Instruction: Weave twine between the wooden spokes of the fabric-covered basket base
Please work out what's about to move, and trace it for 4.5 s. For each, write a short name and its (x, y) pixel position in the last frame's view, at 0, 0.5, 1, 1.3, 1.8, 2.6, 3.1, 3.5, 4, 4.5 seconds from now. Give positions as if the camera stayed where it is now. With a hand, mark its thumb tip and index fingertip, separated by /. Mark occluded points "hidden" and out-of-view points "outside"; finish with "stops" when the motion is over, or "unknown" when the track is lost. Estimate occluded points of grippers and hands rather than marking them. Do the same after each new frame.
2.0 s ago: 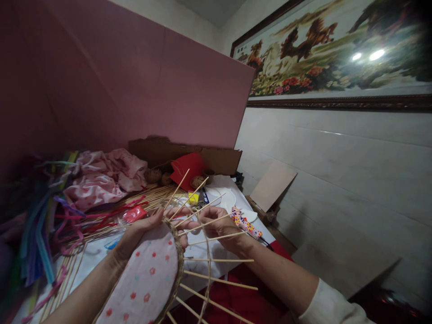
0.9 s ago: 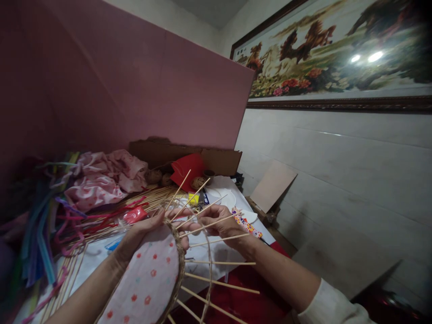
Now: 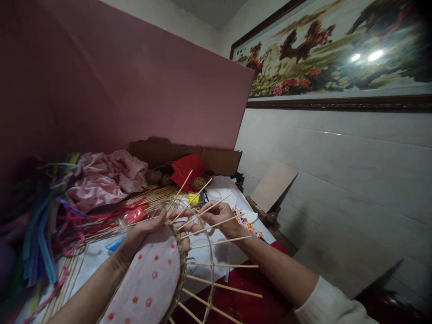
twine strand: (202, 221) (200, 219) (206, 216) (204, 214) (205, 213) (204, 206) (202, 214) (202, 215) (202, 210) (203, 215)
left hand: (169, 212)/(189, 206) (170, 214)/(190, 207) (168, 211)/(191, 207) (168, 211)/(191, 207) (169, 212)/(193, 211) (170, 212)/(194, 214) (171, 213)/(195, 211) (170, 214)/(195, 210) (170, 213)/(194, 211) (169, 212)/(189, 203)
right hand: (198, 216)/(201, 216) (196, 210)/(198, 212) (207, 201)/(207, 201) (197, 196)/(199, 199) (212, 187)/(214, 190) (209, 171)/(207, 171) (183, 196)/(186, 194) (182, 194)/(184, 191) (197, 186)/(199, 185) (201, 203)/(201, 202)

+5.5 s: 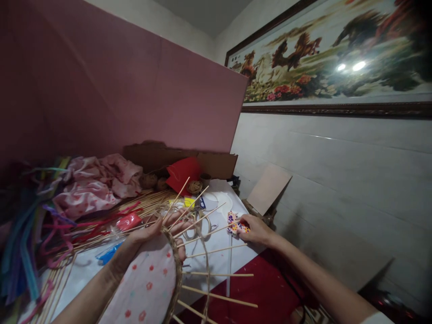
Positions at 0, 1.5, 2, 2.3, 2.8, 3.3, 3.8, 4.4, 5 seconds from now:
floral hot glue gun: (238, 226) (262, 199) (218, 211) (214, 211) (210, 210) (209, 209) (210, 209) (212, 206) (224, 190)
left hand: (167, 220)/(184, 209) (167, 219)/(188, 210) (170, 220)/(189, 218) stops
right hand: (240, 234)/(240, 227) (258, 217)/(253, 216) (215, 228)/(219, 236) (208, 227)/(208, 236) (207, 224)/(216, 236) (206, 225)/(221, 234) (209, 224)/(221, 235) (211, 222)/(227, 229) (222, 206)/(232, 216)

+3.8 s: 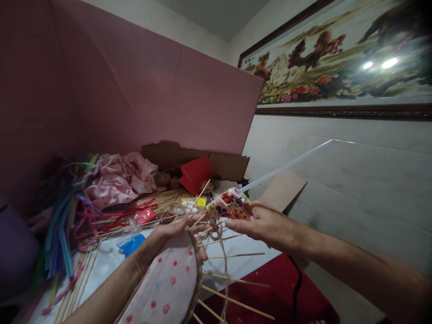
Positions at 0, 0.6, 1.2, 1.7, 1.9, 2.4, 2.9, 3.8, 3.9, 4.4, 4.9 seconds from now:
floral hot glue gun: (229, 206) (232, 203) (244, 188) (250, 223) (251, 229) (256, 223) stops
right hand: (226, 221)/(238, 233) (228, 219)/(244, 227) (240, 204)/(249, 216) unknown

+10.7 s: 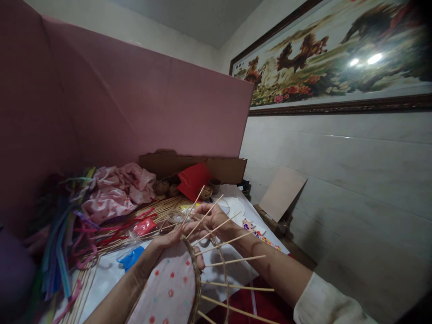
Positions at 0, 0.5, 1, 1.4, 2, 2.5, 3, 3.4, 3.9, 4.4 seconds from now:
twine strand: (211, 234) (211, 234) (212, 234) (212, 233) (212, 230) (210, 225) (199, 204) (190, 203) (194, 208) (193, 212)
left hand: (185, 224)/(206, 216) (184, 226)/(206, 217) (185, 226)/(206, 217) (185, 226)/(207, 217) (183, 225)/(206, 217) (183, 225)/(205, 217) (185, 227)/(206, 224) (185, 226)/(207, 226) (186, 228)/(206, 215) (185, 228)/(200, 211)
right hand: (193, 210)/(191, 212) (193, 213)/(197, 215) (193, 213)/(195, 215) (192, 213)/(195, 217) (195, 211)/(194, 210) (197, 206)/(199, 205) (196, 185)/(195, 182) (184, 187)/(181, 181) (180, 187)/(177, 180) (177, 196)/(173, 189)

